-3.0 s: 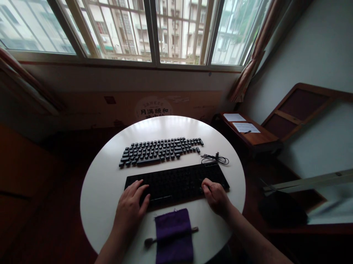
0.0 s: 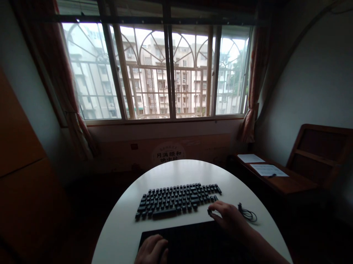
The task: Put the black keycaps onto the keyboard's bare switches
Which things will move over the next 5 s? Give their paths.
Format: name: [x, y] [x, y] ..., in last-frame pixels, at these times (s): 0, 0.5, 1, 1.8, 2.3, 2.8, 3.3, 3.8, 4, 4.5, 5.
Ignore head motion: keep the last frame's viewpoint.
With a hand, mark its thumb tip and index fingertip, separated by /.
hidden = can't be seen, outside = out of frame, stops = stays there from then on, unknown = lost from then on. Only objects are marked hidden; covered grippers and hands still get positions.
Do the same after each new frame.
keycap puller: hidden hidden hidden hidden [253, 221] [249, 247] [250, 246] [245, 243] [243, 245] [252, 254] outside
black keycap: [210, 212] [209, 206] [209, 204] [204, 203] hidden hidden hidden hidden hidden hidden hidden
right hand: [213, 215]/[208, 212] [207, 209]/[209, 206] [207, 207]/[208, 203] [201, 205]/[204, 203] [247, 206]/[238, 222] [242, 234]/[245, 251] [243, 233]/[245, 249] [238, 230]/[243, 248] [238, 235]/[244, 254] [246, 238]/[250, 256] [234, 254]/outside

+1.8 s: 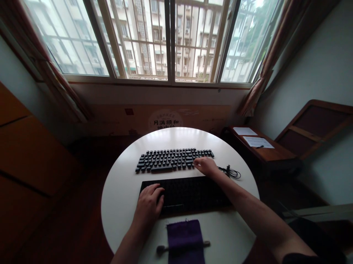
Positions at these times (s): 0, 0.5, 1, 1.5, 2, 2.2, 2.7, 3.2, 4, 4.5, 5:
keycap puller: hidden [237, 177] [229, 194] [229, 193] [225, 192] [224, 192] [229, 198] [216, 205] hidden hidden hidden
left hand: [161, 195]/[164, 191] [163, 195]/[165, 190] [164, 194]/[165, 189] [164, 194]/[164, 189] [164, 194]/[165, 189] [164, 194]/[164, 190] [164, 194]/[165, 190] [173, 202]/[175, 196] unknown
right hand: [193, 165]/[195, 164] [235, 166]/[223, 177] [225, 185]/[225, 196] [226, 185]/[225, 195] [222, 183]/[223, 194] [222, 186]/[223, 198] [228, 188]/[227, 199] [216, 198]/[218, 211] [184, 209]/[182, 203] [167, 212]/[167, 203] [177, 197]/[175, 193]

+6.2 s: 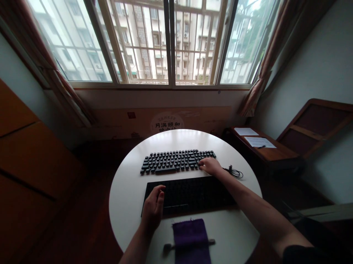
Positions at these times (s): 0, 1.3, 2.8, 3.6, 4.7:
keycap puller: hidden [235, 191] [230, 191] [191, 217] [184, 213]
black keycap: hidden hidden [219, 192] [174, 202] hidden
left hand: [162, 193]/[165, 189] [172, 196]/[170, 190] [174, 198]/[174, 192] [174, 205]/[177, 202] [177, 207]/[176, 212]
right hand: [199, 167]/[200, 164] [232, 182]/[233, 191] [231, 181]/[230, 190] [187, 221]/[181, 220] [180, 208]/[176, 207]

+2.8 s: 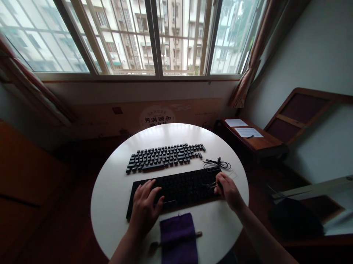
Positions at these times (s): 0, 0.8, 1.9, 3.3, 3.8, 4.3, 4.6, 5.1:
keycap puller: [216, 185] [176, 216] [168, 213] hidden hidden [235, 157] [233, 176] [228, 179]
black keycap: [206, 187] [159, 202] hidden [193, 158] [192, 157] hidden hidden hidden
left hand: [160, 197]/[161, 190] [160, 205]/[163, 201] [161, 207]/[162, 211] [155, 199]/[158, 203] [156, 202]/[158, 206] [162, 204]/[160, 200] [162, 200]/[160, 196] [165, 202]/[165, 192]
right hand: [217, 175]/[217, 184] [171, 222]/[165, 221] [165, 207]/[160, 207] [192, 161]/[193, 158] [190, 161]/[192, 158] [237, 149]/[221, 156] [235, 171]/[227, 172] [224, 174]/[224, 183]

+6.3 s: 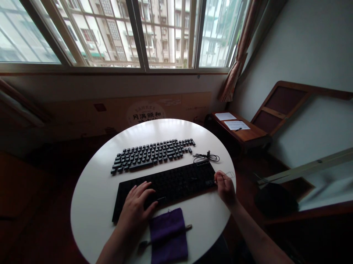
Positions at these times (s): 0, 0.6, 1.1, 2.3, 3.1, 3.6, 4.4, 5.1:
keycap puller: [221, 180] [223, 179] [174, 208] [162, 205] [167, 192] [197, 159] [197, 159] [199, 157]
black keycap: hidden [211, 179] [160, 202] [153, 202] [163, 189] [189, 151] [187, 151] [190, 149]
left hand: [154, 201]/[154, 194] [155, 201]/[154, 193] [162, 208]/[161, 199] [152, 208]/[150, 197] [153, 206]/[150, 192] [151, 202]/[150, 192] stops
right hand: [218, 174]/[216, 182] [224, 173]/[222, 180] [169, 208]/[171, 212] [162, 204]/[158, 202] [168, 194]/[165, 190] [189, 156]/[190, 154] [187, 156]/[188, 153] [189, 152]/[190, 150]

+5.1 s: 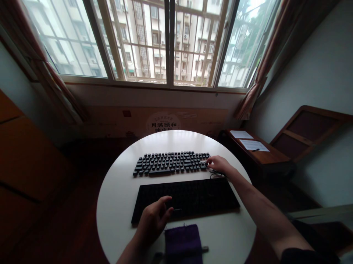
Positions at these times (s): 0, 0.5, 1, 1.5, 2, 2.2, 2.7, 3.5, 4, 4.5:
keycap puller: [217, 172] [218, 174] [248, 201] [245, 194] [244, 195] [244, 193] [245, 198] [204, 223] [192, 228] [188, 211]
black keycap: hidden hidden hidden hidden hidden hidden hidden [184, 208] [173, 213] [171, 215]
left hand: [170, 208]/[170, 200] [171, 208]/[172, 201] [174, 206]/[173, 203] [174, 211]/[174, 194] [174, 213]/[175, 194] [175, 212]/[175, 194] [175, 213]/[175, 194] [178, 220]/[179, 208] [174, 215]/[173, 218] [170, 214]/[171, 221]
right hand: [207, 165]/[208, 163] [214, 168]/[213, 167] [249, 190]/[238, 197] [240, 185]/[239, 194] [241, 184]/[240, 192] [238, 184]/[239, 193] [242, 191]/[241, 201] [199, 224]/[196, 226] [186, 231]/[181, 229] [190, 205]/[183, 205]

